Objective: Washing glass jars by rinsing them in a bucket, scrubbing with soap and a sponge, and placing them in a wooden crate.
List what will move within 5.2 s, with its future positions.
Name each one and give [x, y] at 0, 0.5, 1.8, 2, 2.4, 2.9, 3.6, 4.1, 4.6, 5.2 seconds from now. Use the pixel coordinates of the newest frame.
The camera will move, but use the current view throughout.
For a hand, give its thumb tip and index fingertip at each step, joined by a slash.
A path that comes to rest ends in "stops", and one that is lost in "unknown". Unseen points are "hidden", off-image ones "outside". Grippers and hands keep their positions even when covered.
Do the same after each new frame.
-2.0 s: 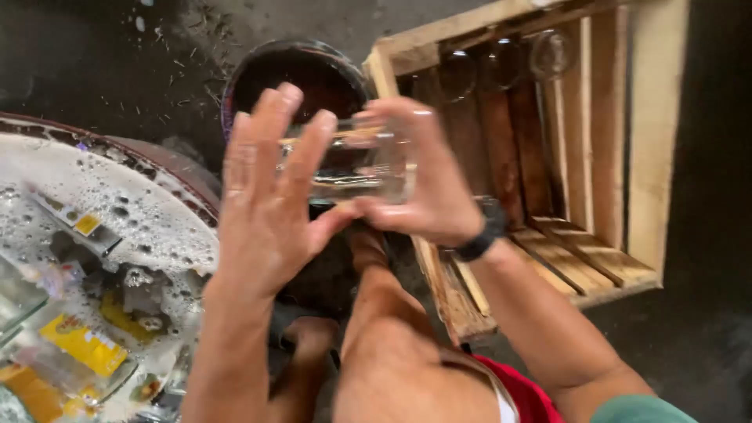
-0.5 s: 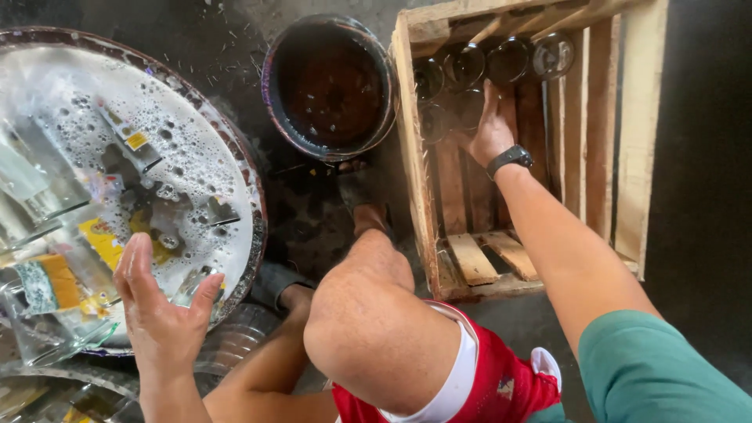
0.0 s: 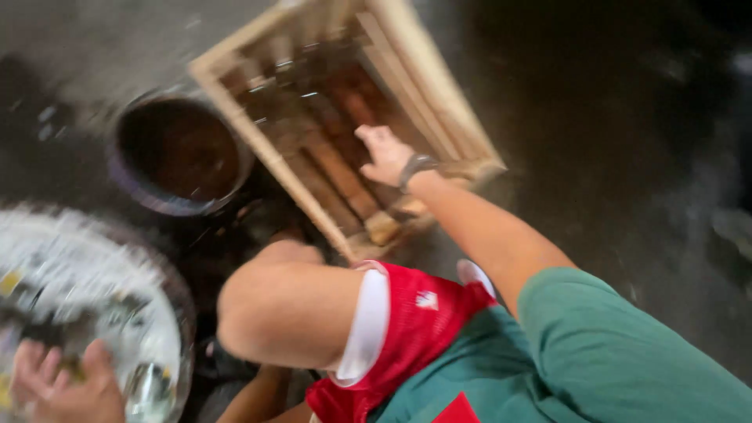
left hand: [98, 338]/[34, 345] [170, 195]/[148, 182] [150, 248]/[156, 248] [60, 382]/[75, 373] [60, 371]/[101, 335] outside/[16, 422] [95, 387]/[66, 404] [84, 402]/[69, 405] outside [91, 398]/[85, 392]
right hand: [366, 169]/[360, 131] [419, 205]/[420, 173] [409, 168]/[415, 178] [387, 72]/[403, 83] outside outside outside outside outside outside

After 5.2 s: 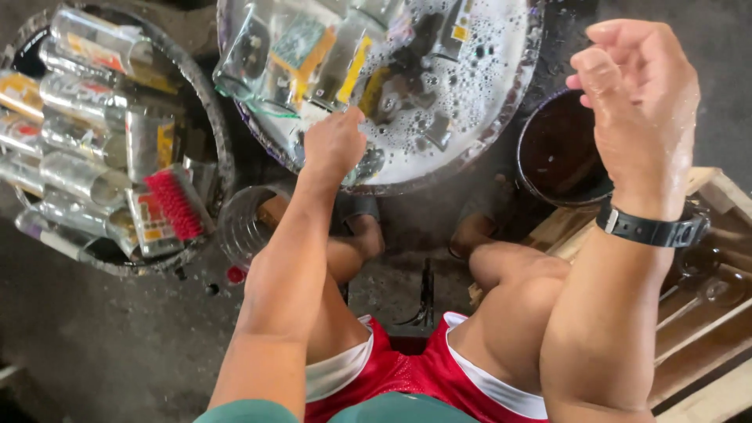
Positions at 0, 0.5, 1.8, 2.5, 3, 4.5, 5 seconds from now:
glass jar with red and yellow label: [454, 32] [454, 32] [420, 65] [449, 67] [567, 24] [458, 74] [456, 82]
left hand: [360, 134]/[359, 122] [417, 90]/[403, 74] [415, 58]/[398, 75] [451, 116]/[424, 79] [415, 90]/[421, 54] [424, 69]/[473, 52] [408, 56]/[408, 31]
right hand: [586, 48]/[595, 39] [643, 12]/[637, 16] [583, 43]/[594, 69] [442, 55]/[439, 56] [592, 14]/[555, 19] [482, 47]/[461, 62] [455, 70]/[488, 41]

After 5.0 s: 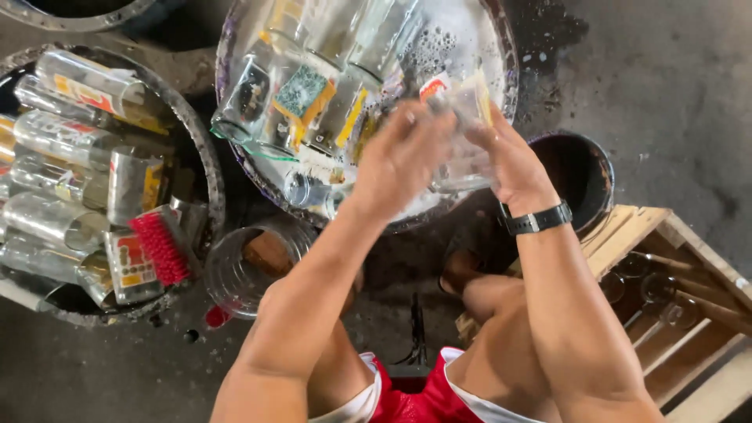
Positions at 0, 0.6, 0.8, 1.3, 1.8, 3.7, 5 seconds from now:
glass jar with red and yellow label: [458, 129] [457, 129] [455, 125] [455, 128] [472, 118] [446, 124] [470, 103]
dark steel wool scrubber: [432, 114] [413, 98] [414, 113] [400, 98] [443, 152] [413, 93] [459, 142]
left hand: [423, 109]/[428, 88] [437, 123]/[435, 95] [428, 127]/[440, 112] [421, 105]/[411, 89] [450, 145]/[447, 132] [416, 94]/[419, 76] [446, 135]/[455, 125]
right hand: [464, 122]/[486, 96] [471, 122]/[480, 101] [482, 115]/[478, 120] [493, 120]/[478, 120] [492, 107]/[464, 113] [458, 130]/[438, 119] [479, 110]/[469, 75]

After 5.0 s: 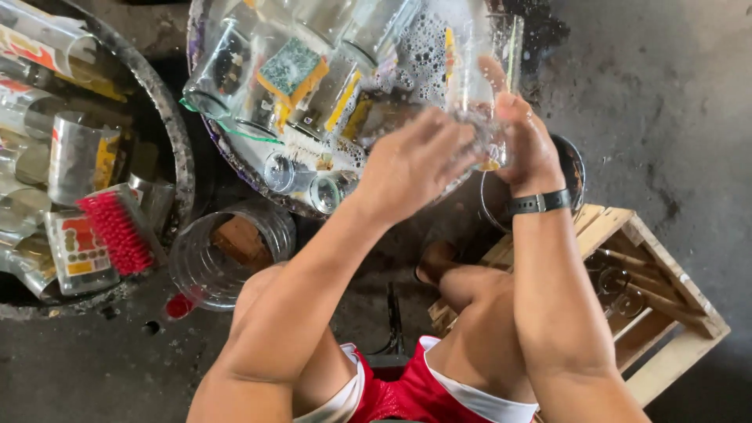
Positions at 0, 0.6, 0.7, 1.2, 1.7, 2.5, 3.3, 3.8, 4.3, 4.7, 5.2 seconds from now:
glass jar with red and yellow label: [485, 93] [487, 93] [482, 89] [486, 95] [460, 105] [467, 93] [464, 101] [463, 115] [488, 90] [502, 79] [472, 118]
dark steel wool scrubber: [472, 133] [444, 98] [472, 125] [432, 91] [430, 106] [441, 120] [457, 123] [419, 71] [466, 122] [467, 138] [408, 55]
left hand: [459, 125]/[471, 115] [452, 106]/[449, 88] [468, 135]/[465, 117] [448, 101]/[442, 82] [440, 102]/[431, 87] [449, 114]/[443, 96] [452, 117]/[451, 114] [440, 74]/[432, 57] [465, 135]/[462, 120] [472, 140]/[469, 136] [435, 70]/[422, 46]
right hand: [503, 102]/[481, 62] [528, 86]/[466, 64] [524, 91]/[467, 60] [518, 96]/[458, 62] [471, 117]/[464, 62] [501, 95]/[476, 96] [483, 108]/[484, 70] [482, 125]/[442, 95] [514, 95]/[465, 50] [531, 80]/[474, 49] [521, 112]/[455, 64]

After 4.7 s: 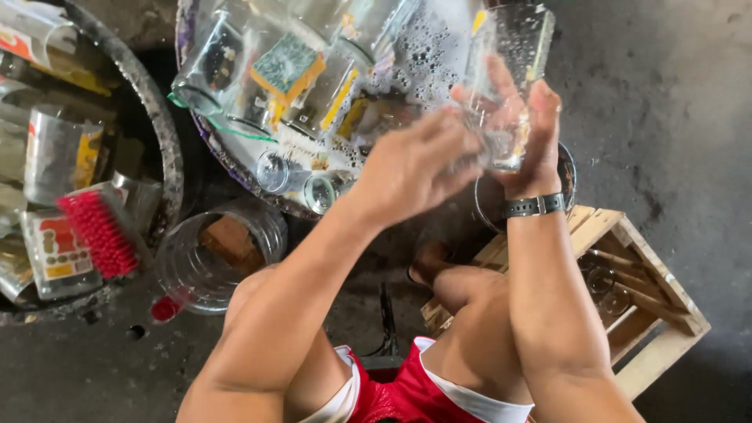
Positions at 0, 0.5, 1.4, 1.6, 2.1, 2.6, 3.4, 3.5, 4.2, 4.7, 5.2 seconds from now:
glass jar with red and yellow label: [506, 88] [477, 127] [540, 89] [525, 103] [541, 96] [501, 100] [468, 108] [477, 110] [483, 96] [472, 94] [457, 104]
dark steel wool scrubber: [472, 147] [415, 61] [399, 111] [490, 123] [439, 90] [396, 108] hidden hidden hidden hidden hidden
left hand: [477, 149]/[474, 144] [441, 78]/[428, 53] [408, 119]/[398, 103] [493, 139]/[487, 121] [445, 96]/[446, 87] [390, 100]/[388, 109] [400, 109]/[390, 116] [400, 112]/[392, 124] [454, 97]/[442, 105] [462, 85]/[449, 81] [440, 101]/[437, 122]
right hand: [538, 91]/[477, 56] [528, 123]/[460, 72] [579, 70]/[524, 67] [560, 87]/[505, 74] [577, 80]/[522, 78] [485, 96]/[504, 94] [499, 89]/[486, 102] [496, 97]/[488, 104] [514, 75]/[489, 66] [481, 84]/[460, 94] [500, 90]/[477, 96]

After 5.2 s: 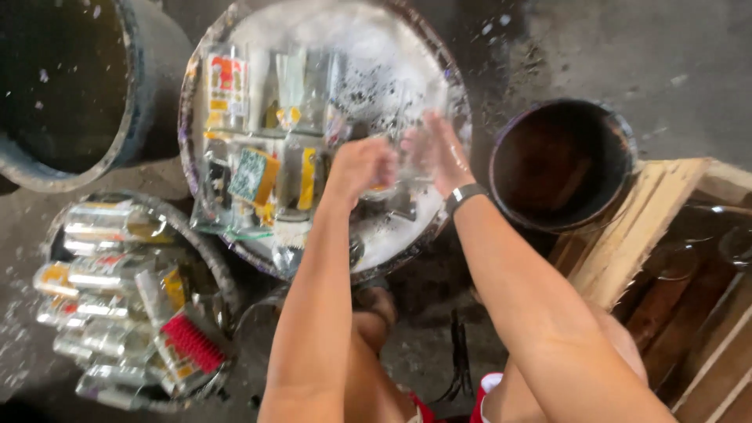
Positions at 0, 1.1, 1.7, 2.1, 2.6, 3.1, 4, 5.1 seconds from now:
glass jar with red and yellow label: [402, 141] [425, 113] [369, 134] [370, 149] [299, 133] [248, 173] [368, 163] [406, 144]
left hand: [378, 150]/[387, 168] [357, 160]/[357, 168] [395, 151]/[352, 128] [379, 145]/[380, 151] [302, 129]/[301, 122] [265, 195]/[232, 155] [380, 233]/[294, 158] [324, 143]/[329, 167]
right hand: [434, 109]/[433, 114] [422, 101]/[428, 94] [383, 122]/[372, 119] [390, 107]/[380, 123] [373, 174]/[358, 149] [351, 180]/[347, 173] [383, 153]/[358, 152] [395, 127]/[424, 119]

